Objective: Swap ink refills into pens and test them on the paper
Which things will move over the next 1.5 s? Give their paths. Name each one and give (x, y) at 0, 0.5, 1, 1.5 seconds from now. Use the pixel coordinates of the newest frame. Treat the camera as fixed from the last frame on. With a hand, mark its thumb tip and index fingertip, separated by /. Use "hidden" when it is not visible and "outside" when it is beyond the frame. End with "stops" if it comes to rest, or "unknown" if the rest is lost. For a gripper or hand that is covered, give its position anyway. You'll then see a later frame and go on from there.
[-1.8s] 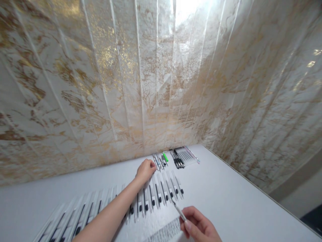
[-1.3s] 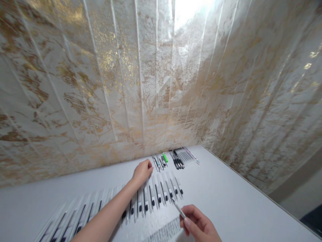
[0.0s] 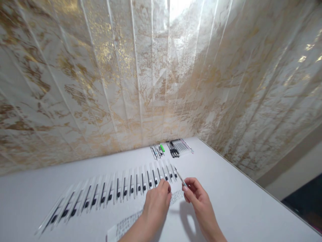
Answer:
white and light blue pen: (182, 180) (157, 213) (145, 227) (149, 226)
small pen tip cone: (148, 209) (122, 228) (126, 234) (127, 237)
left hand: (168, 193)/(170, 192) (123, 228)/(122, 229) (125, 236)/(126, 237) (125, 238)/(125, 241)
right hand: (184, 184)/(183, 184) (166, 214)/(160, 217) (159, 224)/(150, 227) (158, 221)/(158, 222)

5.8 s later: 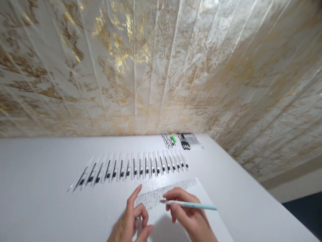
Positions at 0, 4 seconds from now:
white and light blue pen: (188, 204) (201, 140)
right hand: (169, 204)/(165, 201) (157, 133)/(159, 132)

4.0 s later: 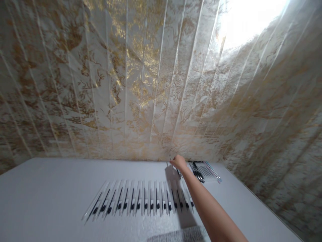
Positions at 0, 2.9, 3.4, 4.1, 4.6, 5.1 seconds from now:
white pen barrel: (176, 166) hidden (206, 224) (209, 223) (208, 225) (211, 224)

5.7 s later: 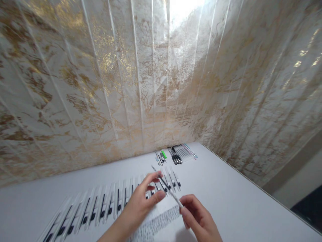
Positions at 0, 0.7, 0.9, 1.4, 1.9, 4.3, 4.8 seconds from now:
white pen barrel: (179, 203) (189, 196) (189, 196) (188, 197) (189, 197) hidden (192, 194)
left hand: (161, 188)/(162, 176) (160, 190)/(157, 175) (161, 190)/(157, 174) (155, 192)/(152, 176) (156, 192)/(156, 177) (160, 162)/(158, 161) (155, 160)/(153, 161)
right hand: (184, 205)/(179, 207) (192, 197)/(187, 196) stops

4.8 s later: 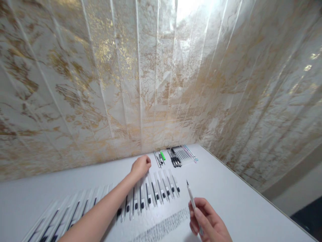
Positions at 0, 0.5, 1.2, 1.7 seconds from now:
white pen barrel: (194, 205) outside outside outside
left hand: (153, 162)/(151, 162) outside outside outside
right hand: (196, 207)/(190, 206) outside outside outside

